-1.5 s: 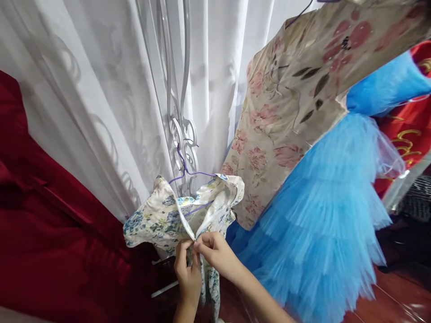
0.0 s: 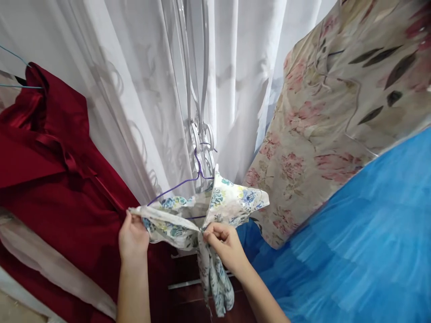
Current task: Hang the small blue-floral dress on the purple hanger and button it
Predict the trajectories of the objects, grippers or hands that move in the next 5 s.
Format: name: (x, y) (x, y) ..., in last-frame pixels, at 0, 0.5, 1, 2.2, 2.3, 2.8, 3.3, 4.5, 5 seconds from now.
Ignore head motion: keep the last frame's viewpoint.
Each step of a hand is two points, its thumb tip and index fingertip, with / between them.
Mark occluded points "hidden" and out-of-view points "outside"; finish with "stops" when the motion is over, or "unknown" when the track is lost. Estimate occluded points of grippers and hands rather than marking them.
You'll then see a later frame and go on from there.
small white dress with blue floral print: (210, 229) (223, 268) (264, 281) (213, 238) (216, 239) (226, 243) (240, 243) (168, 263) (197, 279)
purple wire hanger: (195, 193) (195, 193) (195, 193) (195, 193) (195, 193) (195, 193) (195, 193) (148, 220) (205, 234)
right hand: (204, 231)/(208, 244) (210, 287)/(206, 261) (285, 254)/(296, 255) (239, 192)/(225, 185) (240, 193)/(226, 185) (243, 195)/(228, 186) (245, 194)/(229, 187) (216, 275)/(200, 269) (273, 270)/(249, 267)

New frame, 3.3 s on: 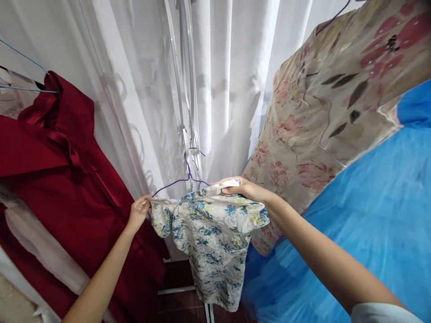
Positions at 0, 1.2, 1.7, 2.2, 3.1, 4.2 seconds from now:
small white dress with blue floral print: (214, 238) (152, 256) (172, 266) (209, 250) (187, 238) (203, 231)
purple wire hanger: (190, 186) (138, 214) (185, 228) (186, 214) (186, 191) (186, 191)
right hand: (223, 194)/(212, 188) (180, 253)/(172, 253) (239, 261)/(221, 260) (258, 202)/(245, 192) (191, 239)/(194, 251) (202, 240)/(204, 246)

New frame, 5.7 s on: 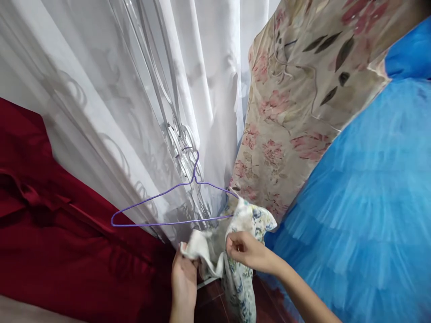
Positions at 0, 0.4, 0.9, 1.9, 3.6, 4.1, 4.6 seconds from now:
small white dress with blue floral print: (232, 247) (261, 285) (247, 238) (204, 232) hidden (216, 270) (205, 250)
purple wire hanger: (183, 200) (183, 200) (183, 200) (183, 200) hidden hidden (195, 199)
left hand: (183, 245)/(187, 248) (249, 271)/(242, 255) (232, 260)/(230, 264) (141, 190)/(145, 187) unknown
right hand: (231, 258)/(231, 255) (252, 268)/(256, 282) (238, 178)/(239, 182) (226, 185)/(224, 188) (274, 303)/(261, 310) (262, 312)/(255, 319) (213, 264)/(219, 267)

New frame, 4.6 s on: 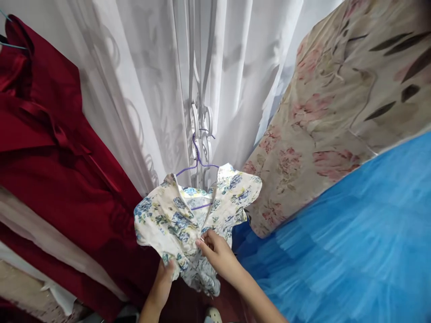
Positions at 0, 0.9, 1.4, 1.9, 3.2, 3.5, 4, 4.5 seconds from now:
small white dress with blue floral print: (194, 229) (196, 220) (206, 230) (199, 219) (270, 271) (245, 227) (203, 226) (190, 219)
left hand: (181, 256)/(181, 247) (197, 253)/(200, 262) (197, 185)/(201, 182) (196, 181)/(201, 182) (249, 292)/(249, 266) (209, 239)/(209, 238) (137, 216)/(142, 213) (153, 175)/(155, 163)
right hand: (198, 241)/(203, 246) (207, 185)/(212, 200) (205, 187)/(210, 196) (201, 186)/(206, 194) (273, 218)/(274, 223) (253, 163)/(251, 165) (225, 176)/(221, 179) (234, 174)/(225, 183)

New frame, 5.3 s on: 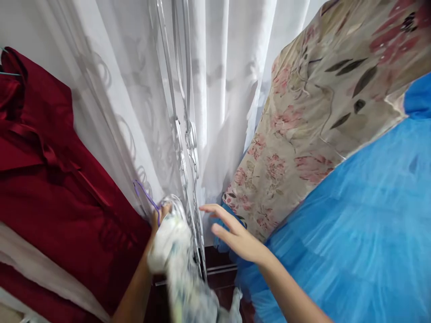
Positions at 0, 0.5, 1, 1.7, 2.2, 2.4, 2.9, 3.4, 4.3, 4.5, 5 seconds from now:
small white dress with blue floral print: (189, 236) (195, 239) (199, 242) (181, 231) (198, 226) (202, 225) (192, 225) (189, 254) (256, 277) (234, 261) (187, 251)
right hand: (216, 224)/(201, 210) (258, 206)/(249, 210) (266, 210)/(275, 203) (195, 244)/(200, 256) (200, 191)/(203, 202) (199, 190)/(200, 198) (194, 205)/(199, 211) (188, 261)/(187, 254) (272, 258)/(277, 261) (249, 214)/(249, 213) (206, 201)/(206, 207)

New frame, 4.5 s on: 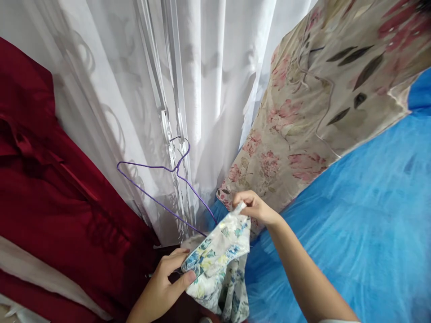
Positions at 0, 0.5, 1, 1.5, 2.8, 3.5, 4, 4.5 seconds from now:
small white dress with blue floral print: (219, 260) (170, 250) (163, 224) (175, 225) hidden (176, 248) (180, 239) (170, 250)
left hand: (192, 275)/(197, 261) (147, 232)/(145, 239) (106, 181)/(115, 180) (140, 180)/(138, 186) unknown
right hand: (238, 213)/(238, 212) (193, 199)/(193, 204) (203, 190)/(197, 181) (223, 199)/(221, 207) unknown

